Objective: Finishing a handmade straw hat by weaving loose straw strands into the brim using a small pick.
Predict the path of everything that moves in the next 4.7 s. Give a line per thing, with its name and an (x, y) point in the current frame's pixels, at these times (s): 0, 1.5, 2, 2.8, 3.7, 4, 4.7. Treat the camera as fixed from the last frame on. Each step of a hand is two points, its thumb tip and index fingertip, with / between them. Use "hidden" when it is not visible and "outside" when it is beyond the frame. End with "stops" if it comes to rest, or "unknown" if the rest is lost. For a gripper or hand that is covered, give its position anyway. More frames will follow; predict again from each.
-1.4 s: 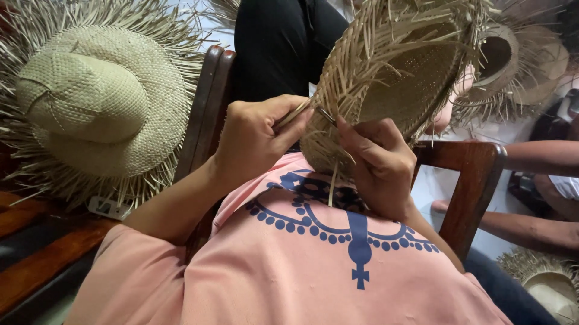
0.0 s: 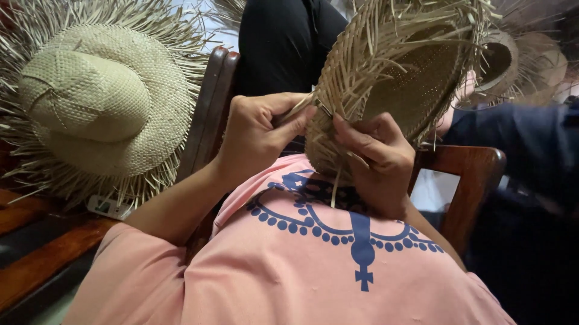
unfinished woven straw hat: (395, 72) (389, 68) (384, 67) (398, 68) (403, 63) (400, 63) (392, 66)
small metal pick with wooden handle: (329, 114) (316, 111) (312, 108) (322, 116) (326, 110) (323, 111) (314, 110)
left hand: (319, 109)/(327, 99) (308, 108)/(320, 99) (299, 100)/(305, 67) (292, 98)/(311, 113) (297, 94)/(298, 90) (298, 94)/(300, 87) (294, 77)/(295, 80)
right hand: (342, 136)/(338, 121) (326, 125)/(323, 115) (320, 129)/(329, 105) (335, 139)/(344, 126) (337, 134)/(345, 119) (333, 133)/(341, 118) (327, 131)/(327, 115)

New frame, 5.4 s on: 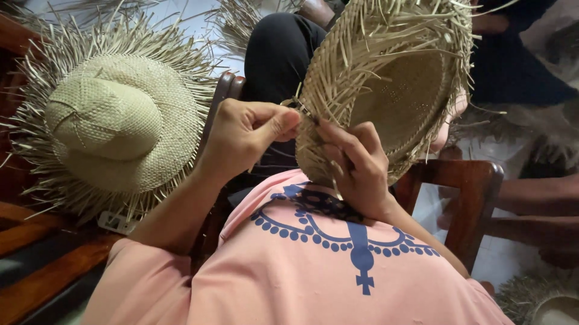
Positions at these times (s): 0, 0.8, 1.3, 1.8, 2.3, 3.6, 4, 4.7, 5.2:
unfinished woven straw hat: (385, 83) (392, 88) (392, 91) (388, 90) (385, 88) (385, 92) (386, 92) stops
small metal pick with wooden handle: (315, 120) (336, 138) (343, 152) (351, 152) (355, 128) (335, 137) (330, 138) stops
left hand: (296, 110)/(300, 122) (306, 109)/(309, 102) (308, 108)/(313, 97) (307, 116)/(311, 110) (311, 120)/(316, 116) (307, 128)/(316, 135) (311, 125)/(320, 133) (314, 127)/(323, 132) (315, 126)/(324, 131)
right hand: (333, 145)/(325, 126) (349, 169)/(338, 144) (356, 174)/(341, 152) (350, 164)/(359, 149) (324, 129)/(351, 149) (354, 160)/(341, 147) (344, 158)/(336, 142) (348, 160)/(340, 142) (345, 154)/(336, 142)

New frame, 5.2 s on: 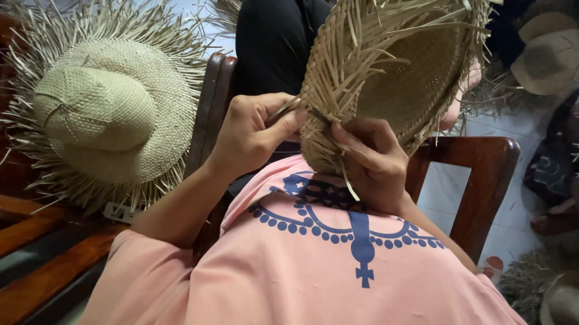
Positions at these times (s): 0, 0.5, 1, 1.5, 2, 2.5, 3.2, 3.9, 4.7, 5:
unfinished woven straw hat: (394, 70) (392, 66) (393, 66) (391, 65) (388, 63) (387, 61) (388, 63) (385, 66) (392, 66) (395, 66)
small metal pick with wooden handle: (327, 120) (322, 118) (326, 120) (326, 117) (310, 103) (309, 104) (307, 108) (305, 109) (310, 109) (317, 116)
left hand: (309, 112)/(320, 117) (304, 107)/(315, 113) (297, 105)/(315, 113) (296, 107)/(312, 113) (293, 107)/(301, 120) (278, 103)/(294, 100) (285, 101)/(285, 96) (276, 94)/(289, 91) (308, 111)/(309, 103) (307, 106)/(315, 113)
right hand: (344, 140)/(333, 128) (336, 142)/(328, 124) (337, 142)/(333, 127) (343, 134)/(333, 122) (327, 125)/(322, 108) (325, 130)/(323, 113) (322, 135)/(321, 115) (319, 134)/(315, 121) (323, 137)/(322, 117) (341, 143)/(329, 121)

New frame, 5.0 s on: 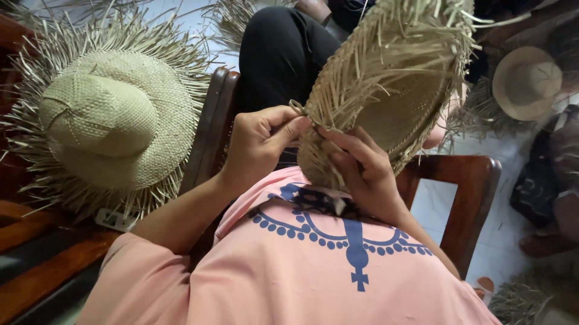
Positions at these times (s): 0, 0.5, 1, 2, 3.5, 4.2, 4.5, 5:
small metal pick with wooden handle: (315, 125) (330, 134) (326, 140) (355, 130) (334, 142) (332, 141) (335, 141) (331, 140)
left hand: (306, 116)/(314, 123) (308, 111)/(319, 110) (301, 112)/(312, 108) (308, 129)/(318, 125) (305, 126)/(314, 129) (308, 128)/(316, 127) (306, 124)/(313, 124) (305, 121)/(311, 124)
right hand: (337, 151)/(326, 130) (342, 170)/(332, 139) (340, 169)/(328, 142) (323, 129)/(341, 139) (349, 160)/(340, 143) (340, 158)/(338, 147) (344, 158)/(338, 141) (342, 157)/(338, 141)

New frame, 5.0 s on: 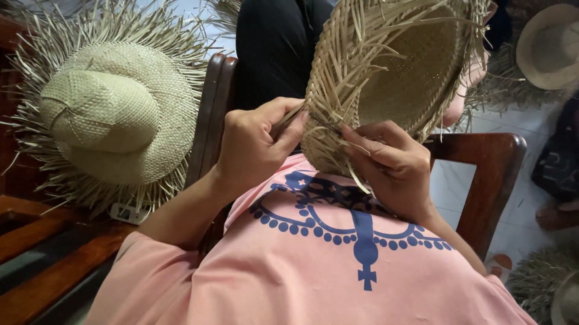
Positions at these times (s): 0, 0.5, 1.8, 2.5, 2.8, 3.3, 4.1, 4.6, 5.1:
unfinished woven straw hat: (394, 68) (392, 68) (386, 69) (382, 68) (381, 69) (394, 71) (392, 63) (395, 65) (392, 60)
small metal pick with wooden handle: (335, 128) (333, 126) (322, 132) (318, 131) (319, 131) (324, 123) (324, 129) (319, 115) (314, 106)
left hand: (305, 110)/(312, 112) (301, 109)/(313, 109) (291, 98)/(301, 109) (288, 95)/(296, 111) (285, 100)/(294, 114) (306, 120)/(306, 112) (295, 108)/(297, 105) (275, 128)/(285, 132) (275, 85)/(280, 72)
right hand: (348, 146)/(342, 129) (341, 141)/(337, 128) (325, 141)/(327, 132) (324, 141)/(324, 130) (320, 138)/(322, 133) (325, 128)/(331, 123) (320, 137)/(332, 131) (322, 131)/(333, 119) (317, 125)/(331, 119)

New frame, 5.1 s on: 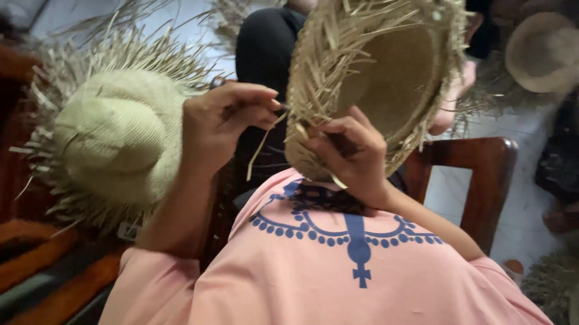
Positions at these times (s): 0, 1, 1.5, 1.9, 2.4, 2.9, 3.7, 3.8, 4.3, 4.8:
small metal pick with wooden handle: (306, 121) (308, 125) (312, 126) (308, 129) (307, 128) (306, 126) (304, 128) (305, 128) (302, 135) (301, 135)
left hand: (268, 105)/(272, 93) (265, 113)/(283, 130) (276, 126)/(276, 126) (278, 118)/(278, 117) (281, 118)/(280, 114) (281, 117)/(280, 113) (276, 113)/(293, 119) (274, 111)/(292, 117) (280, 116)/(293, 125) (274, 115)/(290, 121)
right hand: (309, 138)/(322, 132) (316, 144)/(325, 132) (317, 144)/(327, 135) (315, 146)/(323, 137) (315, 144)/(323, 136) (315, 142)/(322, 134) (313, 145)/(316, 133) (313, 146)/(315, 134) (313, 151)/(314, 138) (315, 150)/(312, 138)

